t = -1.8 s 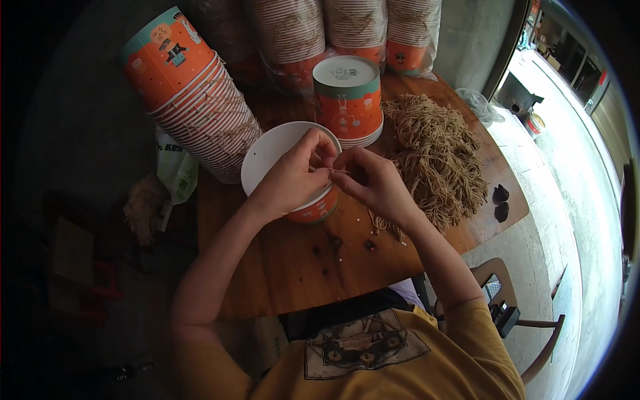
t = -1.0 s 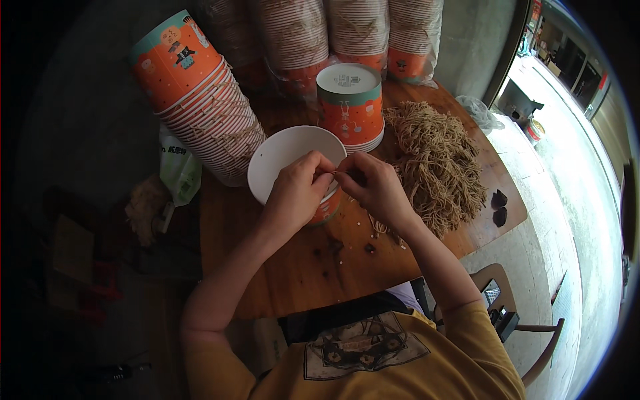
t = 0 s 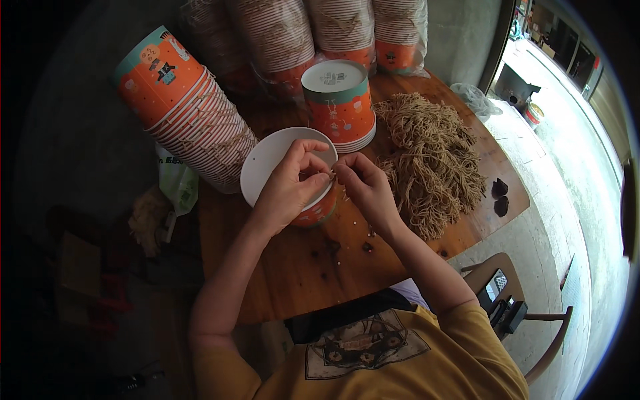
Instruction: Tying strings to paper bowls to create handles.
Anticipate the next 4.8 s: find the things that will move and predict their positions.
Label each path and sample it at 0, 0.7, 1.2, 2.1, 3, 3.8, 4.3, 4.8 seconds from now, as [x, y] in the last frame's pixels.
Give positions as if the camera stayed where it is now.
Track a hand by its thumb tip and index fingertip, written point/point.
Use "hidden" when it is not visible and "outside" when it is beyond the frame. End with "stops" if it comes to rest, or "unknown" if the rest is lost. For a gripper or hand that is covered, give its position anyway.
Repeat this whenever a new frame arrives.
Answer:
piece of twine: [333, 172] [331, 174] [328, 177] [332, 179] [339, 177] [335, 179] [335, 184] [317, 196]
left hand: [327, 177]/[327, 151] [330, 180]/[331, 157] [320, 175]/[320, 166] [323, 170]/[322, 165] [328, 169]/[322, 167] [327, 172]/[322, 169] [324, 195]/[314, 185] [317, 202]/[311, 191]
right hand: [339, 167]/[336, 171] [337, 176]/[338, 173] [336, 178]/[337, 178] [339, 182]/[340, 185] [349, 181]/[352, 182] [339, 182]/[346, 180] [357, 165]/[352, 161] [313, 171]/[309, 164]

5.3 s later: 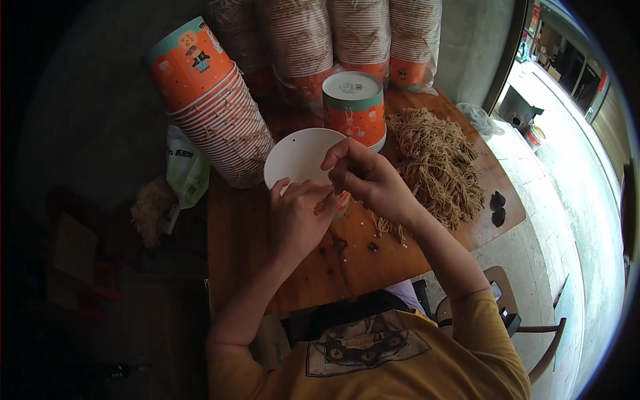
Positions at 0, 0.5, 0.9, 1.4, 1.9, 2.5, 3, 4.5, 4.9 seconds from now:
orange paper bowl: [308, 175] [312, 174] [315, 176] [310, 174] [308, 174] [295, 163] [295, 163] [304, 169] [311, 171]
piece of twine: [333, 187] [331, 181] [326, 185] [337, 181] [340, 177] [297, 174] [297, 174] [324, 152] [328, 152]
left hand: [334, 198]/[330, 194] [334, 197]/[326, 189] [338, 198]/[332, 192] [333, 200]/[328, 194] [310, 201]/[309, 200] [315, 241]/[331, 229] outside [304, 185]/[307, 171] [308, 192]/[312, 174]
right hand: [337, 172]/[329, 166] [326, 162]/[322, 157] [324, 169]/[319, 164] [352, 149]/[344, 147] [375, 150]/[364, 147] [445, 144]/[429, 144] [412, 144]/[397, 153] [331, 191]/[329, 194] [328, 192]/[329, 198]

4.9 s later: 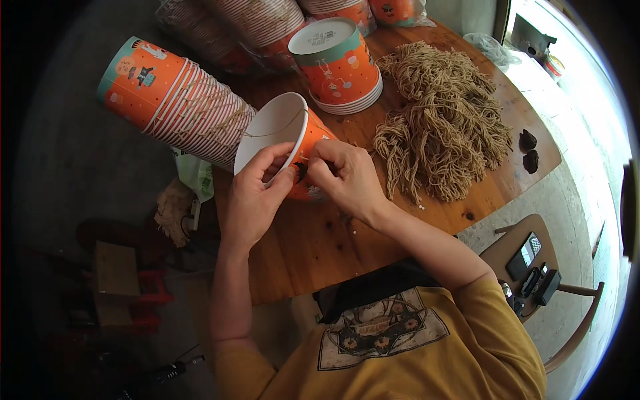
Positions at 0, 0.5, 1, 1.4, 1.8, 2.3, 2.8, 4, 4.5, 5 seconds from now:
piece of twine: [293, 121] [293, 120] [300, 119] [303, 123] [313, 121] [290, 120] [304, 117] [298, 126] [313, 127] [308, 135]
left hand: [291, 168]/[293, 146] [294, 172]/[299, 147] [304, 170]/[311, 151] [321, 149]/[324, 149] [305, 123]/[309, 126] [328, 119]/[331, 109] [330, 122]/[339, 120] [336, 129]/[335, 113] [334, 143]/[327, 114] [328, 141]/[322, 115]
right hand: [314, 164]/[318, 169] [316, 164]/[322, 168] [321, 163]/[327, 166] [334, 155]/[327, 153] [354, 140]/[364, 140] [320, 123]/[315, 111] [334, 101]/[333, 91] [351, 125]/[326, 114] [348, 141]/[350, 131] [338, 136]/[341, 127]

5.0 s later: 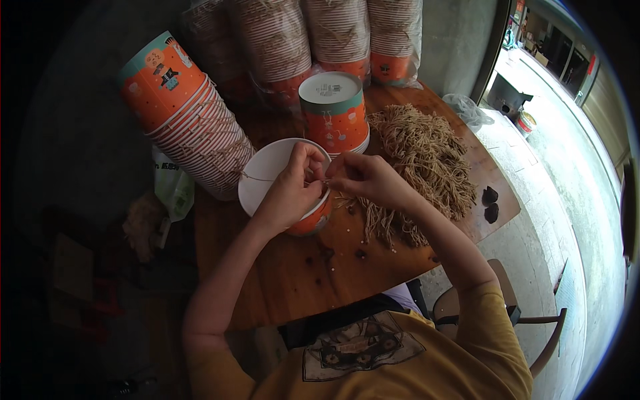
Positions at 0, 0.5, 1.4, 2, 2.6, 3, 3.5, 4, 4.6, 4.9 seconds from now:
piece of twine: [315, 178] [281, 172] [274, 175] [267, 177] [267, 173] [267, 173] [275, 176] [274, 175] [277, 173] [279, 168]
left hand: [320, 185]/[319, 161] [320, 183]/[331, 167] [317, 172]/[314, 165] [316, 174]/[310, 153] [319, 172]/[311, 155] [322, 171]/[311, 155] stops

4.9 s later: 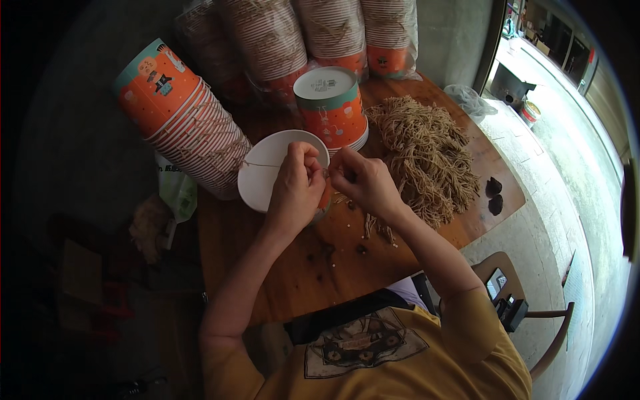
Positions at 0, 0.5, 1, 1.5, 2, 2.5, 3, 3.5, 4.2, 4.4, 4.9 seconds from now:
piece of twine: [276, 166] [278, 167] [279, 167] [278, 168] [280, 172] [277, 171] [277, 170] [278, 170] [281, 166] [280, 169] [308, 176]
left hand: [319, 172]/[311, 153] [323, 169]/[319, 165] [323, 171]/[319, 169] [324, 173]/[320, 169] [327, 181]/[328, 171] [324, 182]/[322, 176] [321, 182]/[319, 177] [323, 180]/[319, 176] [323, 180]/[321, 175] [323, 179]/[321, 174] [317, 198]/[307, 193]
right hand: [335, 174]/[338, 169] [336, 175]/[340, 164] [341, 176]/[343, 171] [333, 183]/[335, 178] [335, 183]/[337, 180] [334, 184]/[338, 176] [341, 178]/[339, 174] [334, 184]/[335, 179] [338, 183]/[340, 179] [342, 184]/[340, 178] [348, 160]/[345, 151]

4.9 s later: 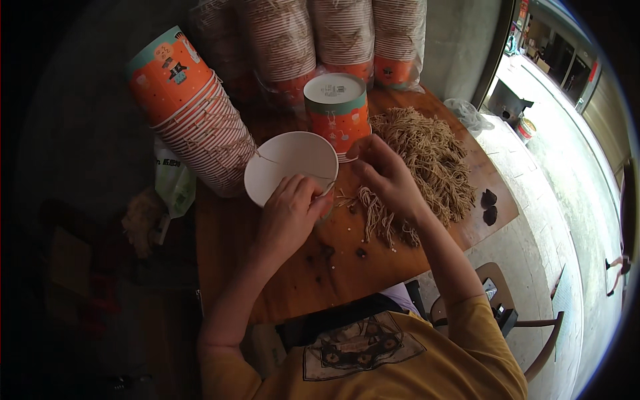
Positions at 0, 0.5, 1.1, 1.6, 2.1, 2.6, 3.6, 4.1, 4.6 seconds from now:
orange paper bowl: [291, 177] [292, 180] [293, 185] [294, 186] [302, 184] [267, 93] outside [144, 25] [165, 72]
piece of twine: [315, 177] [288, 170] [317, 169] [303, 176] [283, 161] [248, 116] [180, 28] [157, 42] hidden
left hand: [322, 200]/[313, 194] [317, 204]/[315, 195] [318, 209]/[317, 207] [319, 213]/[314, 210] [298, 197]/[298, 185] [204, 67]/[202, 30] unknown
right hand: [355, 164]/[353, 155] [312, 198]/[303, 184] [325, 174]/[318, 169] [313, 182]/[305, 178] [361, 119]/[351, 107] [334, 76]/[325, 63] [265, 51]/[249, 63] [278, 88]/[264, 100] [323, 84]/[310, 91]

